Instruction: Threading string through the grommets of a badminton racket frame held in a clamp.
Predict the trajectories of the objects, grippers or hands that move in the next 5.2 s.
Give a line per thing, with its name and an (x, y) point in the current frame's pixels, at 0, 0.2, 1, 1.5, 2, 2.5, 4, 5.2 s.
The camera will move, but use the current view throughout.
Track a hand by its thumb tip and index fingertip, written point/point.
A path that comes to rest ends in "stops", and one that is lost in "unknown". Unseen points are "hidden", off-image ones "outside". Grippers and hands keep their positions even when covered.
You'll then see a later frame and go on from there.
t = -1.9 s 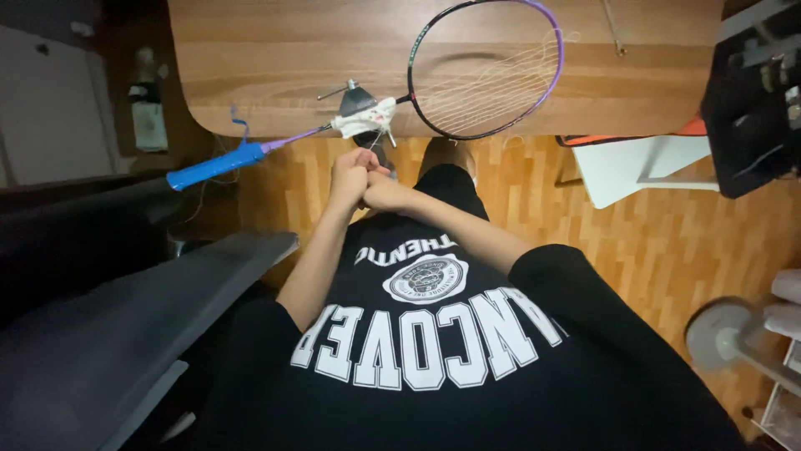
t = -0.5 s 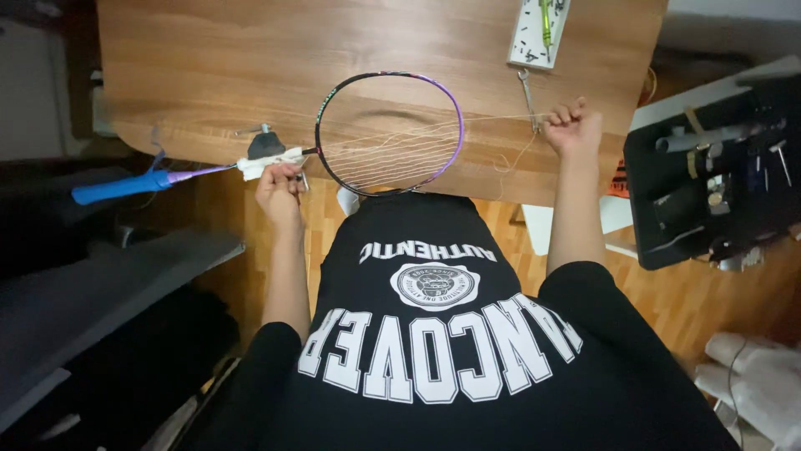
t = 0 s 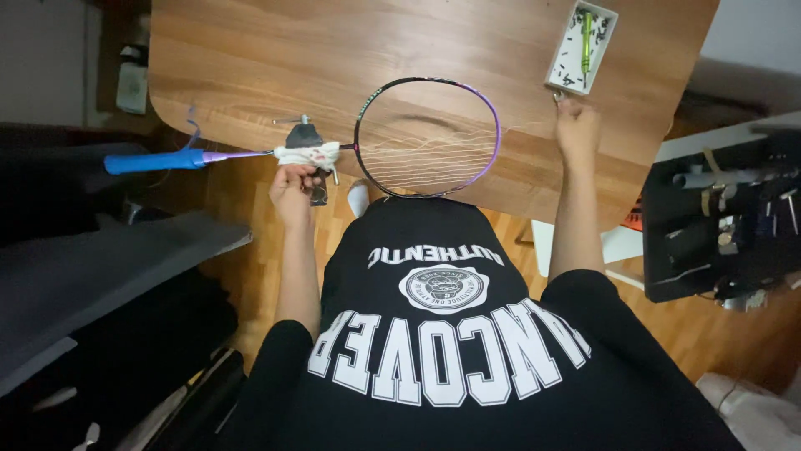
thin white racket string: (457, 140) (414, 143) (364, 150) (358, 154) (305, 187) (329, 175) (234, 203) (323, 162)
left hand: (292, 168)/(301, 174) (313, 168)/(325, 180) (333, 154)/(345, 169) (327, 178)/(330, 178) (273, 226)/(272, 221) (180, 294)/(178, 308) (140, 234)/(151, 255) (256, 183)/(269, 173)
right hand: (563, 102)/(564, 108) (465, 122)/(490, 124) (372, 138)/(373, 135) (362, 139)/(370, 146) (317, 171)/(322, 160) (290, 217)/(289, 213) (297, 187)/(298, 182) (342, 144)/(347, 143)

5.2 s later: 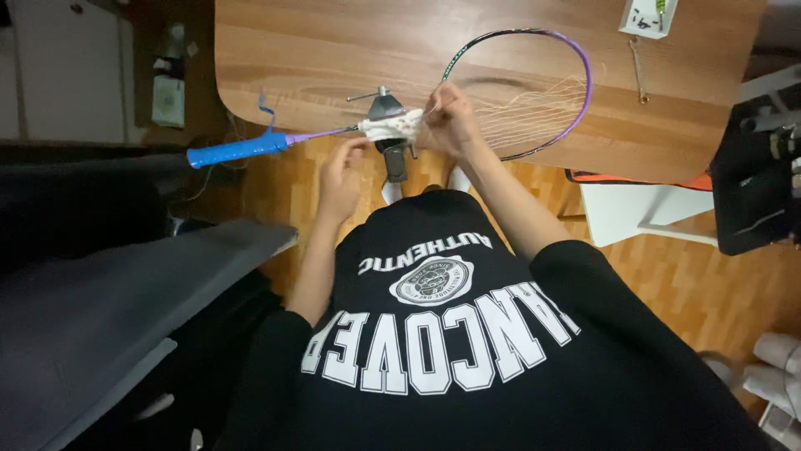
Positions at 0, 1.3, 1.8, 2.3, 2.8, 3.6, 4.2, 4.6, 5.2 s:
thin white racket string: (419, 125) (476, 98) (479, 108) (481, 108) (517, 103) (525, 111) (516, 106) (504, 108) (481, 110)
left hand: (358, 152)/(365, 143) (421, 120)/(438, 133) (449, 117)/(450, 142) (458, 113)/(455, 139) (421, 122)/(431, 144) (420, 132)/(431, 154) (423, 172)/(437, 182) (402, 154)/(419, 161) (415, 119)/(433, 129)
right hand: (435, 106)/(441, 104) (493, 68)/(486, 82) (483, 77)/(498, 91) (484, 80)/(494, 95) (452, 150)/(443, 130) (452, 156)/(450, 148) (439, 160)/(442, 157) (420, 144)/(429, 142) (497, 94)/(509, 97)

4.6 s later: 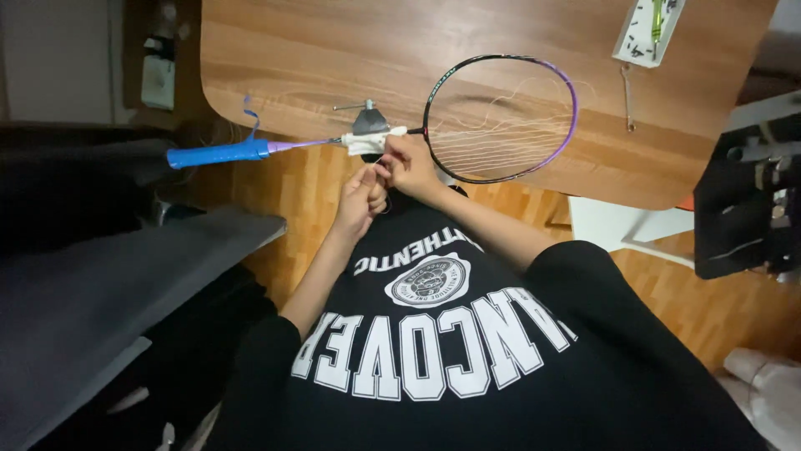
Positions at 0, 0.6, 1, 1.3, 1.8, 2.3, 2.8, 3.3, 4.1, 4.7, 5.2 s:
thin white racket string: (469, 130) (446, 130) (468, 123) (470, 120) (470, 120) (474, 119) (473, 110) (469, 124) (502, 136) (465, 136) (431, 127)
left hand: (366, 170)/(383, 177) (378, 137)/(397, 147) (427, 139)/(435, 149) (422, 135)/(436, 142) (421, 132)/(433, 140) (443, 137)/(446, 133) (438, 143)/(443, 148) (431, 150)/(439, 146) (426, 148)/(418, 134) (382, 72)/(397, 56) (381, 123)/(376, 128)
right hand: (384, 161)/(393, 160) (463, 115)/(475, 118) (485, 98)/(494, 110) (508, 63)/(503, 88) (483, 82)/(490, 99) (479, 91)/(492, 105) (495, 70)/(494, 83) (483, 107)/(486, 97) (446, 121)/(446, 118) (415, 92)/(414, 88) (442, 118)/(457, 122)

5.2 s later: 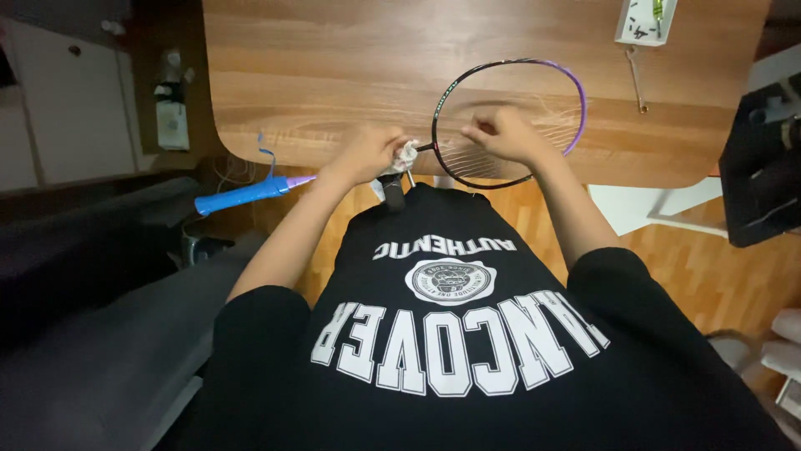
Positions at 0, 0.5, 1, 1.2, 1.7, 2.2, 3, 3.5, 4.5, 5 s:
thin white racket string: (453, 140) (447, 139) (433, 142) (499, 147) (504, 149) (480, 151) (457, 117) (435, 143) (438, 155) (481, 132)
left hand: (404, 143)/(400, 149) (402, 120)/(401, 128) (405, 125)/(408, 141) (409, 133)/(405, 150) (388, 147)/(395, 153) (384, 173)/(393, 174) (369, 199)/(382, 201) (405, 207)/(399, 200) (331, 332)/(341, 324) (337, 238)/(339, 232)
right hand: (463, 131)/(478, 132) (463, 118)/(470, 121) (435, 122)/(441, 137) (420, 139)/(420, 142) (419, 154)/(432, 139) (407, 183)/(394, 176) (485, 123)/(480, 124) (483, 158)/(481, 147) (432, 191)/(427, 189) (385, 259)/(382, 249)

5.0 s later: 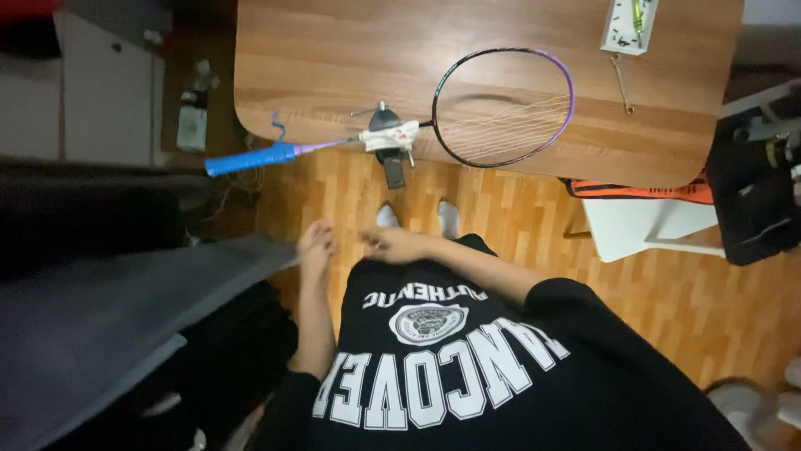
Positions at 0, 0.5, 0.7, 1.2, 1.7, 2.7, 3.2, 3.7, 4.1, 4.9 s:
thin white racket string: (469, 133) (504, 110) (501, 109) (514, 106) (587, 95) (541, 118) (552, 117) (625, 134) (554, 122) (627, 134)
left hand: (328, 233)/(330, 228) (260, 238)/(254, 234) (310, 213)/(305, 206) (410, 206)/(407, 198) (462, 197)/(458, 192) (540, 122)/(549, 122) (540, 150)/(538, 141) (526, 101)/(541, 92) (581, 166)/(589, 171) (544, 117)/(552, 112)
right hand: (371, 253)/(368, 243) (567, 88)/(568, 88) (560, 91)/(565, 93) (577, 85)/(567, 88) (691, 88)/(673, 90) (614, 122)/(601, 128) (633, 103)/(636, 90) outside (675, 166)/(672, 166) outside

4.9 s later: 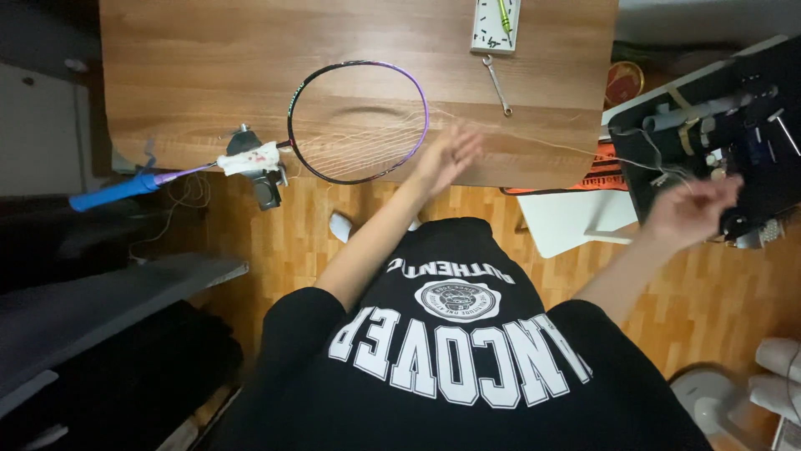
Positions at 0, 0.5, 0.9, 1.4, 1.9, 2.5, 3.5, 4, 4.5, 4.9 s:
thin white racket string: (551, 143) (475, 158) (454, 156) (543, 193) (457, 151) (529, 170) (554, 143) (473, 163) (559, 126) (471, 126)
left hand: (457, 132)/(468, 125) (513, 235)/(524, 238) (500, 227)/(500, 228) (460, 135)/(467, 123) (504, 274)/(512, 279) (446, 116)/(459, 109) (447, 108)/(465, 105) (530, 288)/(533, 289) (454, 139)/(478, 138) (496, 168)/(506, 168)
right hand: (729, 190)/(740, 175) (562, 170)/(551, 179) (546, 140)/(553, 130) outside/(782, 315) (483, 180)/(473, 190) (773, 274)/(765, 266) outside (545, 200)/(531, 206) (768, 190)/(773, 190) (662, 230)/(671, 220)

